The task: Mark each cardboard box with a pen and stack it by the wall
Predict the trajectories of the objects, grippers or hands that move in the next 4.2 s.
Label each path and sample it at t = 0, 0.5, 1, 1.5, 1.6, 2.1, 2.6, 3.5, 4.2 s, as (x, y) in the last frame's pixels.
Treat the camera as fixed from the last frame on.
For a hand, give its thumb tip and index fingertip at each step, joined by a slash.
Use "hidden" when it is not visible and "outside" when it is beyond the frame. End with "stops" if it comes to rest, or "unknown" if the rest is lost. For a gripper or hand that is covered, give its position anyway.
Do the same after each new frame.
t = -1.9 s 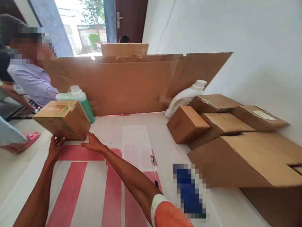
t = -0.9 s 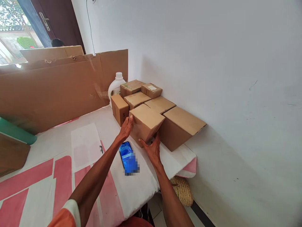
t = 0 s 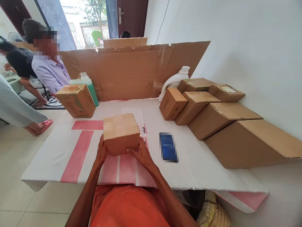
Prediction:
plain cardboard box with square hole: (121, 133) (123, 138) (118, 137) (123, 133) (126, 135) (122, 148) (134, 153) (124, 156) (128, 159)
left hand: (107, 138)/(110, 133) (109, 144)/(111, 145) (103, 145)/(101, 139) (111, 141)/(111, 133) (113, 143)/(112, 133) (112, 152)/(108, 139) (129, 164)/(117, 140) (118, 150)/(120, 137) (115, 144)/(116, 136)

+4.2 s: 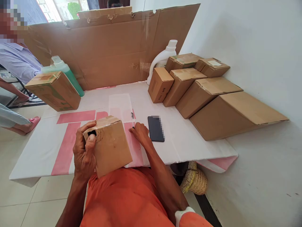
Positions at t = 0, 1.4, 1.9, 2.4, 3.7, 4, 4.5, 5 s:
plain cardboard box with square hole: (109, 146) (106, 147) (106, 146) (106, 145) (110, 146) (109, 146) (119, 136) (118, 136)
pen with black grip: (133, 120) (131, 140) (139, 140) (139, 135) (131, 125) stops
black smartphone: (156, 129) (156, 129) (156, 129) (156, 129) (154, 135) (152, 139) (131, 145) (105, 153)
left hand: (92, 134)/(94, 125) (106, 138)/(99, 122) (104, 141)/(96, 123) (102, 140)/(96, 124) (102, 142)/(96, 125) (101, 142)/(95, 125) (83, 144)/(100, 131) (86, 143)/(96, 127)
right hand: (131, 127)/(136, 131) (104, 137)/(101, 138) (107, 137)/(106, 141) (108, 131)/(107, 132) (150, 138)/(152, 137) (149, 147)/(147, 141) unknown

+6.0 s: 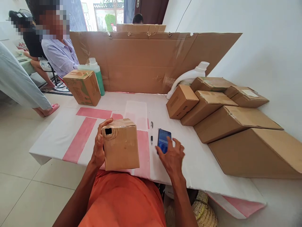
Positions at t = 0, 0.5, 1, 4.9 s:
plain cardboard box with square hole: (121, 145) (125, 131) (125, 137) (76, 101)
slim orange-brown box with circled hole: (182, 101) (182, 101) (182, 101) (186, 107)
left hand: (98, 133)/(111, 122) (110, 124)/(113, 125) (100, 139)/(107, 128) (180, 86)/(180, 95)
right hand: (156, 145)/(162, 138) (134, 135)/(133, 141) unknown

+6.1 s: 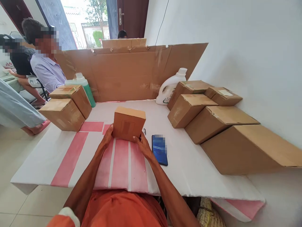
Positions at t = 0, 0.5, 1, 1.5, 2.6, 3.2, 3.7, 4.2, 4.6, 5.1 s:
slim orange-brown box with circled hole: (129, 124) (117, 134) (119, 135) (122, 141) (125, 161) (116, 180) (123, 180) (124, 176) (126, 178) (125, 179)
pen with black grip: (145, 132) (145, 132) (145, 132) (145, 132) (145, 132) (145, 132) (144, 135) (150, 138) (138, 162) (137, 164)
left hand: (112, 124)/(118, 125) (113, 144)/(113, 146) (106, 138)/(113, 143) (109, 133)/(108, 128) (118, 146)/(111, 132) (105, 160)/(104, 149) (111, 162)/(107, 149) (117, 169)/(105, 144) (121, 171)/(111, 145) (122, 171)/(110, 145)

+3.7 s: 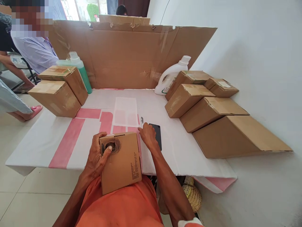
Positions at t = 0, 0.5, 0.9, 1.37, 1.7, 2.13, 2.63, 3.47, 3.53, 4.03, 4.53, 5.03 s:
slim orange-brown box with circled hole: (121, 161) (121, 158) (122, 161) (122, 161) (123, 160) (122, 160) (124, 158) (122, 130) (122, 130) (139, 127) stops
pen with black grip: (142, 122) (147, 124) (134, 146) (133, 148) (146, 148) (139, 139) (136, 117) hidden hidden hidden hidden hidden
black smartphone: (157, 136) (157, 136) (157, 136) (157, 136) (157, 136) (157, 136) (157, 136) (154, 137) (155, 139) (127, 133) (120, 134) (124, 137)
left hand: (109, 146)/(105, 134) (115, 153)/(103, 129) (120, 154)/(109, 130) (120, 154)/(108, 131) (120, 154)/(108, 130) (120, 154)/(108, 131) (118, 151)/(106, 131) (119, 135)/(104, 115) (118, 135)/(105, 116) (120, 138)/(110, 119) (120, 142)/(110, 119) (119, 136)/(109, 120)
right hand: (138, 127)/(140, 129) (142, 122)/(142, 125) (126, 142)/(122, 141) (124, 145)/(120, 145) (134, 144)/(131, 147) (128, 133)/(126, 137) (135, 121)/(136, 125) (149, 139)/(153, 138) (151, 141)/(154, 139) (124, 139)/(122, 133) (117, 141)/(116, 134) (122, 146)/(118, 138)

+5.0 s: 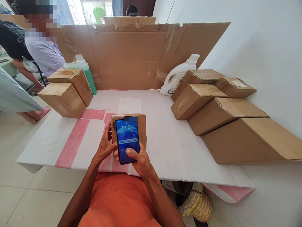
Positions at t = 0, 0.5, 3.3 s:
slim orange-brown box with circled hole: (142, 131) (121, 133) (91, 123)
black smartphone: (128, 140) (158, 136) (169, 138)
left hand: (122, 138)/(113, 121) (114, 134)/(106, 124) (141, 123)/(129, 107)
right hand: (125, 149)/(122, 141) (156, 132)/(156, 137) outside

